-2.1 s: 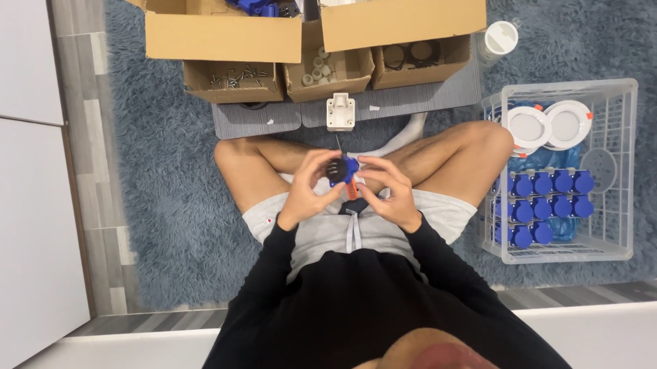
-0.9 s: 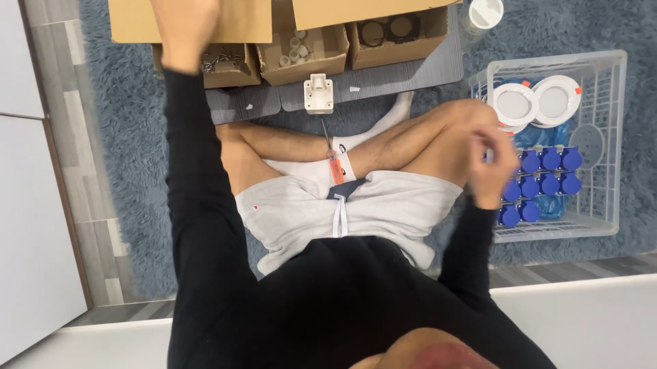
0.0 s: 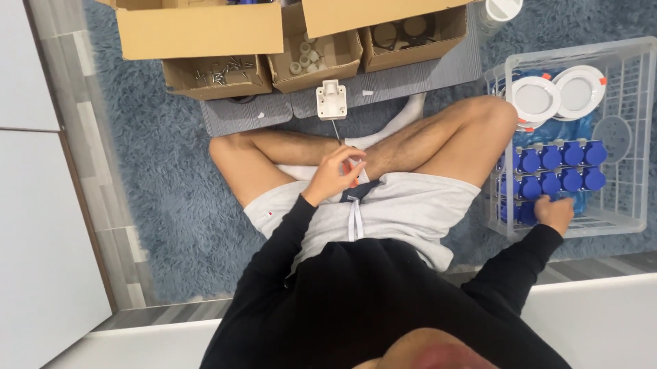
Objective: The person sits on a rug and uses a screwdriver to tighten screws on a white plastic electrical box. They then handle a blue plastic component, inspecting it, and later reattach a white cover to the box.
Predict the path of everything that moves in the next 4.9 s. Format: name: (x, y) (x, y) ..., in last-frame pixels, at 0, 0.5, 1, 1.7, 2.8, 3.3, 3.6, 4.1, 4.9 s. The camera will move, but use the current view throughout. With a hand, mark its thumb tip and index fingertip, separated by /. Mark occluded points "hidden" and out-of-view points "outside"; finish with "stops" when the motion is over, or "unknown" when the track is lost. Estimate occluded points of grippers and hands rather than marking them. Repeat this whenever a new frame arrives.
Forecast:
white plastic electrical box: (331, 101) (331, 101) (331, 101) (333, 98) (346, 97) (352, 95) (353, 94) (354, 96) (356, 99)
assembled blue socket with white base: (548, 210) (548, 207) (575, 166) hidden (543, 203) stops
left hand: (361, 166)/(364, 157) (356, 168)/(357, 160) (330, 125)/(315, 112) (354, 111)/(319, 85) (357, 116)/(340, 82) (372, 117)/(343, 80) (368, 108)/(349, 80) (365, 107)/(349, 82) (370, 104)/(350, 86)
right hand: (547, 195)/(562, 199) (550, 211)/(562, 200) (587, 180)/(603, 156) (514, 154)/(524, 135) (368, 86)/(365, 84) (364, 94)/(358, 86) (358, 92)/(353, 85) (355, 89)/(352, 83) (354, 88)/(348, 86)

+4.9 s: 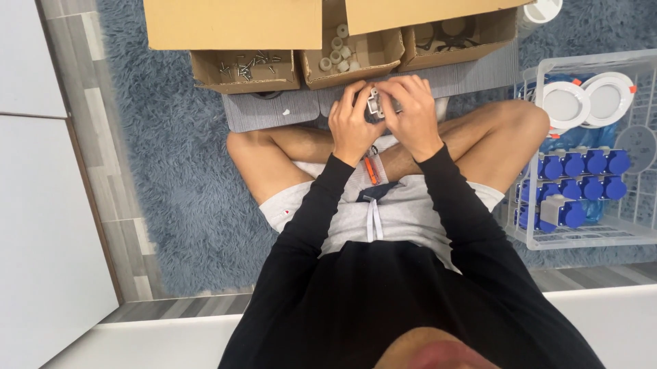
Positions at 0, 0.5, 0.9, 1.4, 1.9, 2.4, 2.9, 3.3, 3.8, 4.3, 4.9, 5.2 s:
left hand: (393, 106)/(374, 86) (392, 107)/(374, 86) (392, 107)/(374, 86) (392, 107)/(373, 86) (392, 108)/(372, 87) (392, 108)/(373, 87) (392, 109)/(373, 87) (392, 109)/(373, 87) (390, 109)/(375, 87) (394, 111)/(375, 87) (392, 123)/(369, 93) (385, 117)/(371, 85)
right hand: (381, 90)/(375, 88) (382, 93)/(375, 91) (382, 93)/(375, 91) (382, 95)/(376, 93) (381, 96)/(374, 93) (381, 97)/(375, 95) (383, 97)/(377, 95) (385, 95)/(379, 93) (384, 98)/(377, 97) (385, 96)/(379, 94) (386, 115)/(383, 109) (382, 113)/(375, 109)

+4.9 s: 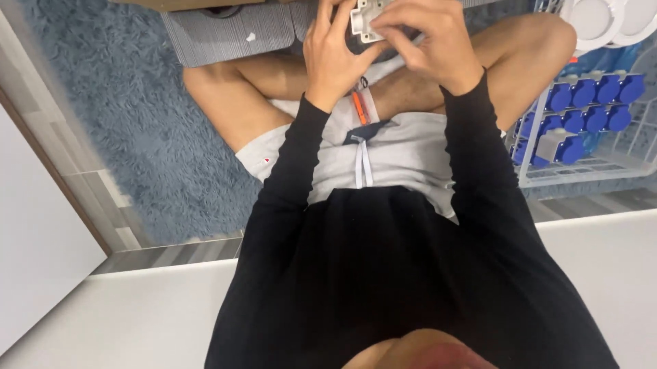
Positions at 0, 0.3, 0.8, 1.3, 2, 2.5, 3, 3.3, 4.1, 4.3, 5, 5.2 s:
white plastic electrical box: (372, 19) (373, 5) (370, 8) (371, 8) (371, 7) (371, 11) (375, 22) stops
left hand: (388, 42)/outside (380, 33)/outside (382, 31)/outside (383, 30)/outside (384, 31)/outside (383, 37)/outside (381, 46)/(365, 1) (388, 49)/(362, 14) (395, 43)/outside (395, 38)/outside (391, 33)/outside (393, 33)/outside
right hand: (382, 30)/(377, 22) (377, 28)/(368, 22) (369, 22)/(362, 23) (372, 24)/(367, 26) (379, 23)/(370, 26) (378, 27)/(370, 30) outside (401, 2)/outside (385, 4)/outside outside stops

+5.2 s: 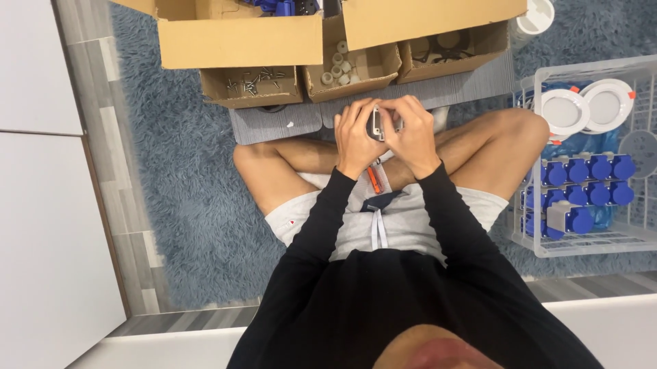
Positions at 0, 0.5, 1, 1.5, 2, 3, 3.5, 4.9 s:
white plastic electrical box: (383, 123) (383, 121) (385, 120) (385, 122) (385, 122) (378, 106) (373, 116) (373, 106)
left hand: (395, 130)/(381, 100) (395, 128)/(383, 101) (395, 129)/(384, 101) (394, 131)/(384, 103) (396, 134)/(385, 102) (382, 124)/(362, 94) (381, 128)/(357, 103) (371, 122)/(362, 91)
right hand: (382, 110)/(378, 106) (382, 112)/(379, 111) (385, 110)/(381, 110) (385, 115)/(381, 115) (386, 115)/(382, 114) (412, 110)/(412, 106) unknown

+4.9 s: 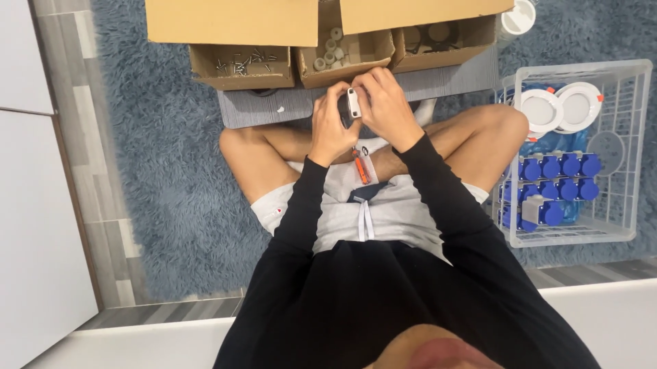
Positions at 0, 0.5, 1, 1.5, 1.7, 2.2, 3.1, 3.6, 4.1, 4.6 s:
left hand: (357, 119)/(348, 87) (360, 121)/(350, 88) (361, 122)/(350, 88) (361, 122)/(351, 90) (362, 123)/(350, 89) (363, 121)/(351, 90) (371, 122)/(346, 92) (369, 116)/(351, 83) stops
right hand: (359, 90)/(356, 87) (358, 88)/(354, 89) (360, 89)/(356, 89) (362, 90)/(358, 90) (362, 90)/(359, 90) (363, 91)/(358, 93) (381, 111)/(378, 107) (376, 105)/(375, 103) (375, 105)/(372, 102) (373, 103)/(369, 105)

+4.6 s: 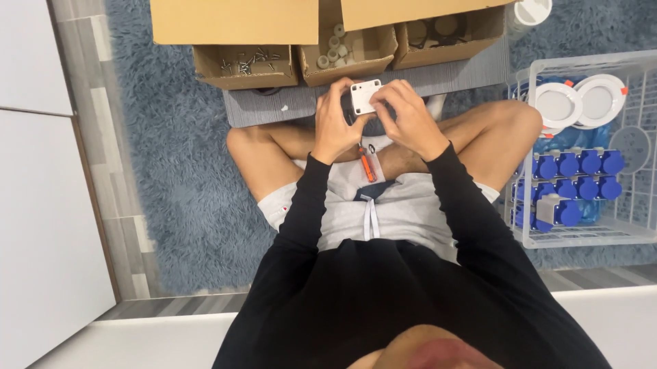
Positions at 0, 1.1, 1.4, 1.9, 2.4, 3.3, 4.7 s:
white plastic electrical box: (366, 96) (366, 104) (361, 119) (369, 149) (366, 163) (369, 171) (368, 171)
left hand: (375, 116)/(354, 84) (378, 120)/(357, 83) (371, 123)/(359, 90) (370, 162)/(360, 133) (365, 177)/(360, 143) (368, 174)/(366, 152) (373, 193)/(364, 152)
right hand: (376, 104)/(372, 106) (398, 89)/(393, 88) (406, 89)/(400, 89) (392, 140)/(384, 117) (371, 182)/(373, 144) (365, 186)/(366, 150) (370, 177)/(369, 152)

